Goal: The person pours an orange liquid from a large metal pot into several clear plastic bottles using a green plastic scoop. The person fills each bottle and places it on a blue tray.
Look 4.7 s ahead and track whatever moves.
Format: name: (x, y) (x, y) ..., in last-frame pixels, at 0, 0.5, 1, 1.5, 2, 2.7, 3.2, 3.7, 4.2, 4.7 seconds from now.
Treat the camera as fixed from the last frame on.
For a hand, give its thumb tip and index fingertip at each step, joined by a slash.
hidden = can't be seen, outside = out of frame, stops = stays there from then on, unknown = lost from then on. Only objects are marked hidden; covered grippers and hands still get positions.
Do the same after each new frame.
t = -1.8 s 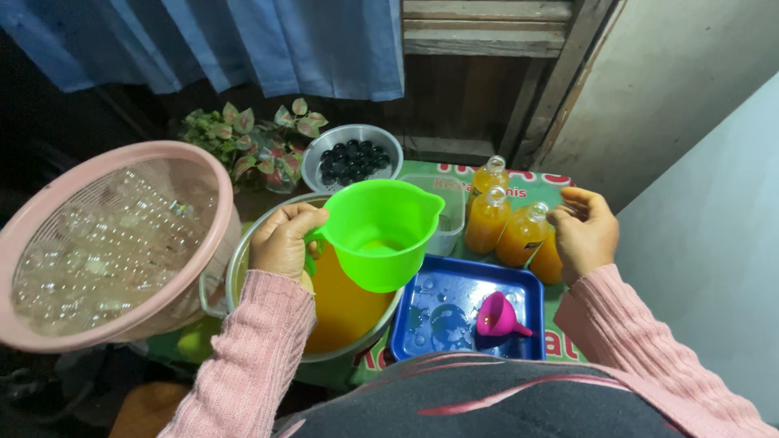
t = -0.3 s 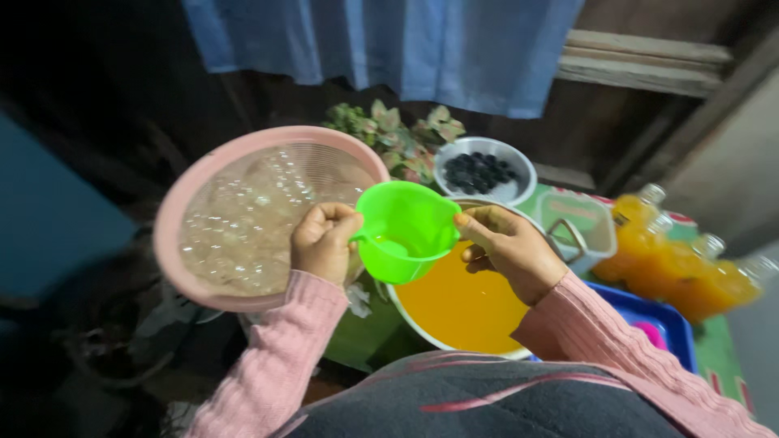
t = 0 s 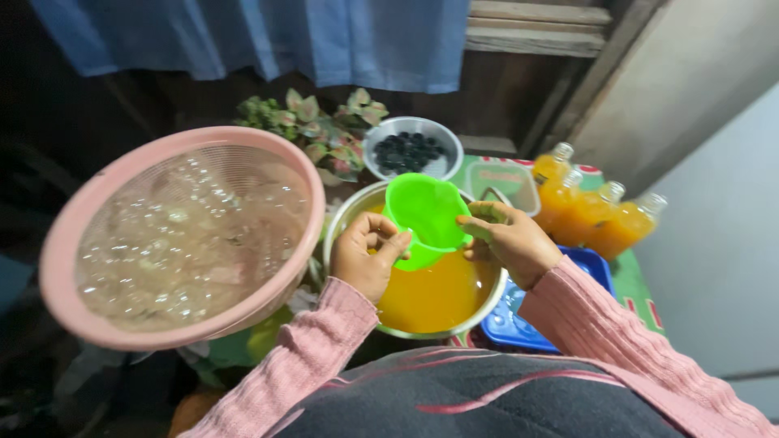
green plastic scoop: (426, 219) (580, 242) (547, 298) (565, 288) stops
clear plastic bottle with black label: hidden hidden hidden hidden hidden hidden hidden (160, 253) (146, 219) (300, 153)
left hand: (405, 240)/(395, 234) (517, 280)/(513, 280) (512, 266)/(506, 268) (482, 242)/(475, 238) (329, 233)/(283, 192) (176, 259)/(124, 228) (180, 240)/(144, 212) (190, 249)/(173, 219) (130, 197)/(109, 188) (261, 215)/(265, 180)
right hand: (466, 222)/(462, 216) (618, 258)/(612, 250) (580, 301)/(579, 296) (565, 234)/(578, 221) (372, 226)/(380, 159) (223, 239)/(214, 179) (210, 226)/(202, 172) (204, 228)/(201, 178) (222, 190)/(240, 152) (301, 133)/(300, 127)

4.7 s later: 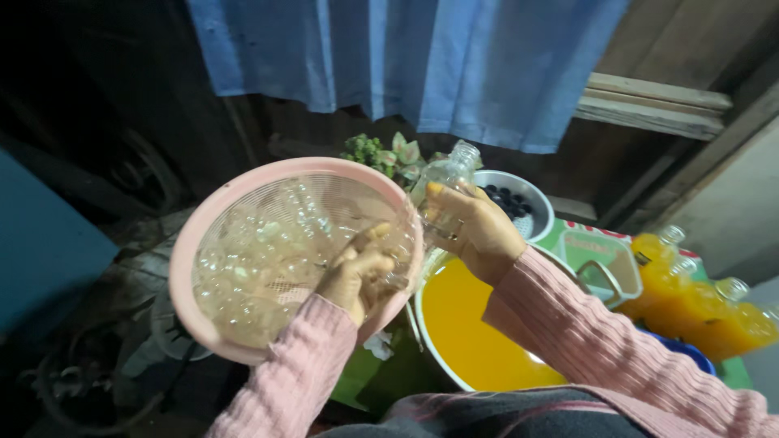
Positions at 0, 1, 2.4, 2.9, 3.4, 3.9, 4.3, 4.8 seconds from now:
green plastic scoop: (666, 387) (666, 387) (666, 387) (666, 387) (666, 387) (666, 387) (622, 389) (629, 387)
clear plastic bottle with black label: (432, 207) (698, 337) (778, 369) (776, 371) (719, 347) (777, 384) outside outside
left hand: (386, 261)/(386, 225) (719, 342)/(679, 271) outside/(718, 348) outside/(725, 327) (757, 385)/(695, 309) outside/(714, 351) outside outside
right hand: (445, 191)/(432, 182) outside/(715, 261) outside outside/(772, 304) outside/(745, 331) outside outside outside

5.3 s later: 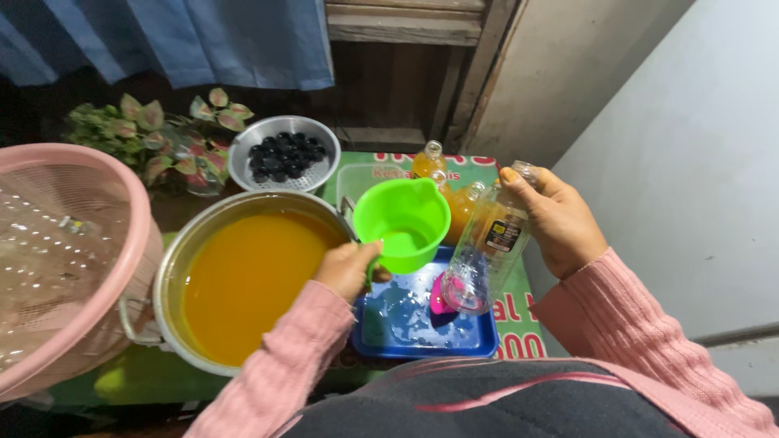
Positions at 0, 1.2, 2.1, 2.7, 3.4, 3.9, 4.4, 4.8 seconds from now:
green plastic scoop: (400, 224) (262, 266) (274, 233) (282, 204) (287, 197) (306, 168) (325, 173) (327, 179)
clear plastic bottle with black label: (489, 241) (443, 254) (434, 250) (420, 281) (415, 259) (423, 247) (418, 253) (415, 259)
left hand: (375, 245)/(379, 261) (288, 290)/(272, 292) (231, 230)/(231, 246) (235, 190)/(236, 210) (239, 175)/(232, 200) (259, 134)/(249, 161) (280, 133)/(277, 153) (287, 136)/(283, 157)
right hand: (511, 176)/(501, 176) (427, 201)/(420, 194) (438, 195)/(426, 187) (418, 256)/(405, 225) (410, 283)/(410, 218) (417, 274)/(420, 205) (415, 283)/(415, 210) (413, 289)/(412, 215)

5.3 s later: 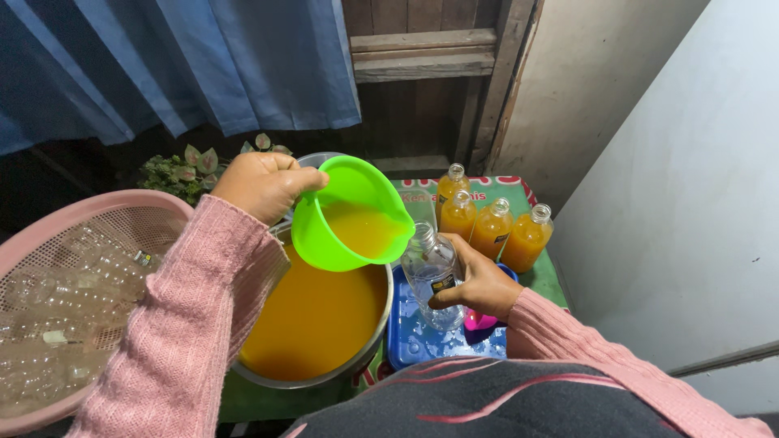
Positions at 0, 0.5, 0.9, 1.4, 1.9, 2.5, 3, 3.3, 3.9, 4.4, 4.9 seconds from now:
left hand: (321, 180)/(315, 196) (324, 178)/(314, 194) (325, 175)/(309, 199) (326, 176)/(311, 197) (327, 173)/(311, 195) (332, 171)/(313, 191) stops

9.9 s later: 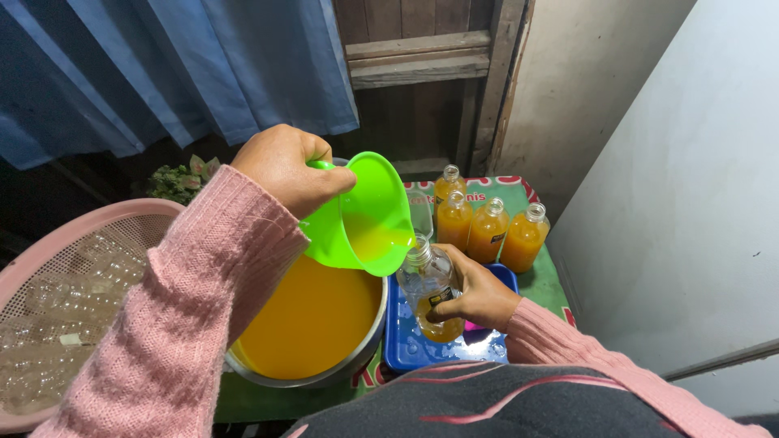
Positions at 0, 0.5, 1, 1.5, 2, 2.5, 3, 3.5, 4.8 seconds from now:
green plastic scoop: (362, 215) (362, 216) (364, 216) (364, 217) (365, 217) (367, 219) (373, 222) (380, 222) (361, 232)
clear plastic bottle with black label: (430, 290) (429, 290) (429, 290) (429, 290) (428, 292) (428, 292) (428, 293) (428, 294) (435, 259)
left hand: (347, 178)/(326, 188) (348, 178)/(327, 188) (352, 177)/(331, 182) (352, 178)/(331, 180) (357, 179)/(334, 186) (363, 181)/(341, 184) (370, 187)/(349, 169) (380, 192)/(361, 182) (330, 205)/(312, 202)
right hand: (431, 319)/(419, 253) (430, 319)/(419, 253) (431, 319)/(418, 254) (431, 319)/(418, 255) (430, 320)/(417, 256) (430, 320)/(417, 256) (429, 321)/(416, 258) (429, 322)/(416, 258) (435, 292)/(431, 216)

